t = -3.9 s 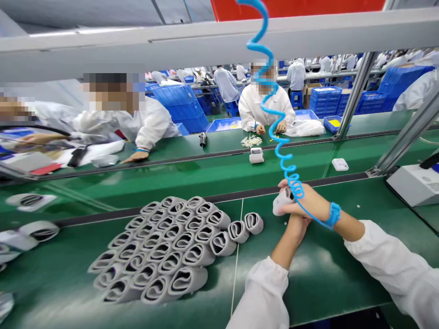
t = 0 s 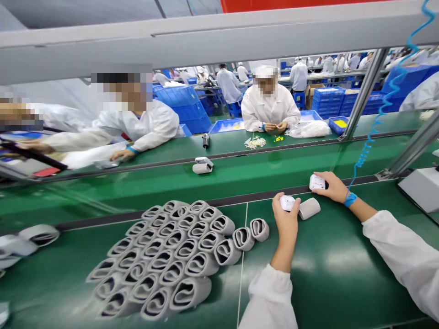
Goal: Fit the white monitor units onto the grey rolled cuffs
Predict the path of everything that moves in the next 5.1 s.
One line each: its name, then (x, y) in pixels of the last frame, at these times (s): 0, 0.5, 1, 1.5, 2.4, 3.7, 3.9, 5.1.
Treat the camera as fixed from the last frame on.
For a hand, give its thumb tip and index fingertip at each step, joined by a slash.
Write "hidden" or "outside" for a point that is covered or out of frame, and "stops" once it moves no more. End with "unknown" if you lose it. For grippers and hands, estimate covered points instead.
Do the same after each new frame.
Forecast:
white monitor unit: (287, 203) (292, 204) (303, 209) stops
white monitor unit: (317, 183) (338, 201) (343, 200) stops
grey rolled cuff: (309, 208) (309, 208) (322, 209) (320, 219) (320, 219) (318, 219) (316, 219) (312, 221)
left hand: (297, 199)/(284, 193) (295, 205)/(293, 198) (303, 208)/(303, 202) (319, 216)/(319, 210) (318, 219)/(318, 221) (317, 220)/(315, 219) (316, 220)/(316, 220) (316, 219)/(306, 220)
right hand: (312, 190)/(312, 173) (328, 213)/(324, 189) (329, 207)/(319, 198) (328, 208)/(317, 205) (327, 210)/(316, 211) (327, 210)/(317, 210) (323, 214)/(313, 209) (320, 228)/(313, 204)

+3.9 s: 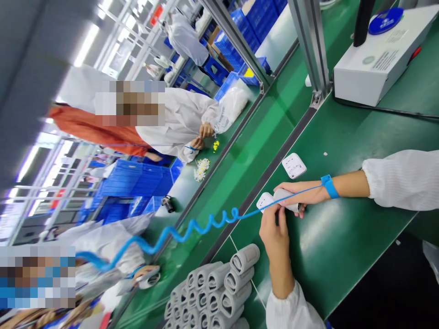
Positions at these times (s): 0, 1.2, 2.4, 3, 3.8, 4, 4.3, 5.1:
grey rolled cuff: (287, 200) (285, 204) (290, 204) (289, 203) (292, 205) (294, 206) (295, 206) (291, 202)
right hand: (276, 207)/(274, 200) (285, 219)/(267, 199) (280, 207)/(273, 201) (277, 203)/(277, 202) (278, 201)/(283, 208) (279, 200)/(285, 212) (280, 199)/(285, 214) (277, 202)/(284, 207)

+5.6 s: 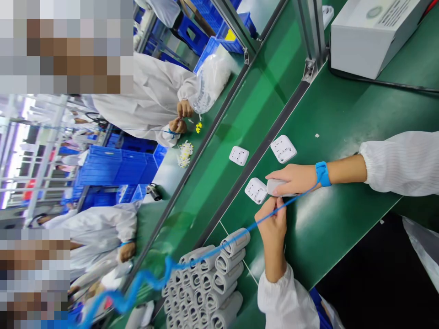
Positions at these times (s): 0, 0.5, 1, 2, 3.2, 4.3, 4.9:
grey rolled cuff: (278, 187) (269, 191) (279, 165) (277, 145) (275, 186) stops
white monitor unit: (239, 155) (239, 155) (239, 155) (218, 174) (250, 198) hidden (262, 190)
left hand: (279, 199)/(281, 213) (274, 198)/(276, 218) (296, 201)/(305, 201) (230, 171)/(218, 176) (249, 208)/(243, 188) unknown
right hand: (271, 194)/(267, 184) (269, 191)/(256, 180) (270, 161)/(260, 161) (275, 134)/(265, 143) (273, 186)/(269, 183) (273, 195)/(267, 184) (280, 192)/(261, 189)

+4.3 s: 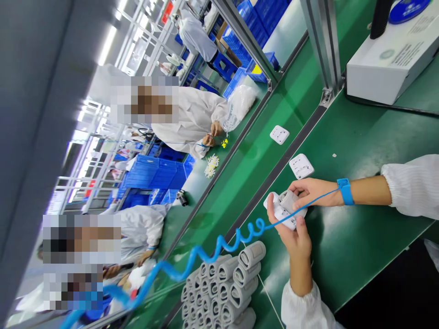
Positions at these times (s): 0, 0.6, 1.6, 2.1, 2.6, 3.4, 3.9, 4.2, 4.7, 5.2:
white monitor unit: (270, 200) (270, 200) (270, 200) (270, 200) (270, 200) (270, 200) (272, 203) (277, 203) (269, 211) (271, 217)
grey rolled cuff: (293, 203) (296, 204) (295, 210) (304, 212) (300, 231) outside (158, 275) (195, 193) (140, 272) (140, 272)
white monitor unit: hidden (284, 206) (289, 195) (299, 196) (289, 219) outside (169, 246) (194, 182) (132, 266) (132, 266)
white monitor unit: (279, 134) (279, 134) (279, 134) (279, 134) (279, 134) (279, 134) (279, 134) (279, 134) (182, 254) (222, 259)
right hand: (291, 211)/(285, 199) (298, 208)/(281, 204) (287, 196)/(275, 196) (304, 209)/(288, 206) (303, 211)/(288, 206) (285, 188)/(283, 185) (243, 165)/(249, 162) (235, 140)/(236, 138) (235, 205)/(225, 198) (259, 221)/(243, 213)

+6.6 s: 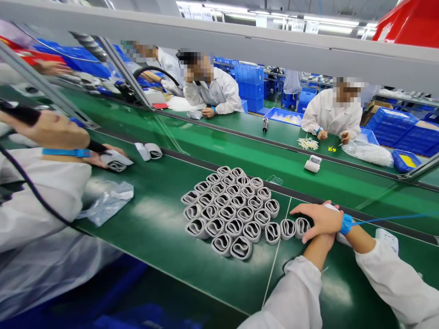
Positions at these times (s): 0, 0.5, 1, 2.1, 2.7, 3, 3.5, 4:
white monitor unit: (331, 207) (328, 210) (323, 216) (318, 221) (321, 222) (321, 221) (316, 215) (321, 209)
grey rolled cuff: (303, 228) (311, 214) (319, 201) (353, 219) (347, 219) (347, 219) (346, 216) (351, 217)
left hand: (314, 200)/(313, 198) (318, 203)/(316, 198) (320, 205)/(324, 199) (320, 203)/(332, 204) (329, 207)/(335, 204) (333, 211)/(335, 203) (339, 213)/(330, 198) (344, 214)/(340, 207)
right hand: (298, 223)/(291, 211) (294, 222)/(286, 213) (318, 207)/(320, 189) (362, 223)/(347, 209) (350, 224)/(344, 214) (347, 224)/(343, 212) (346, 223)/(344, 208) (352, 227)/(347, 211)

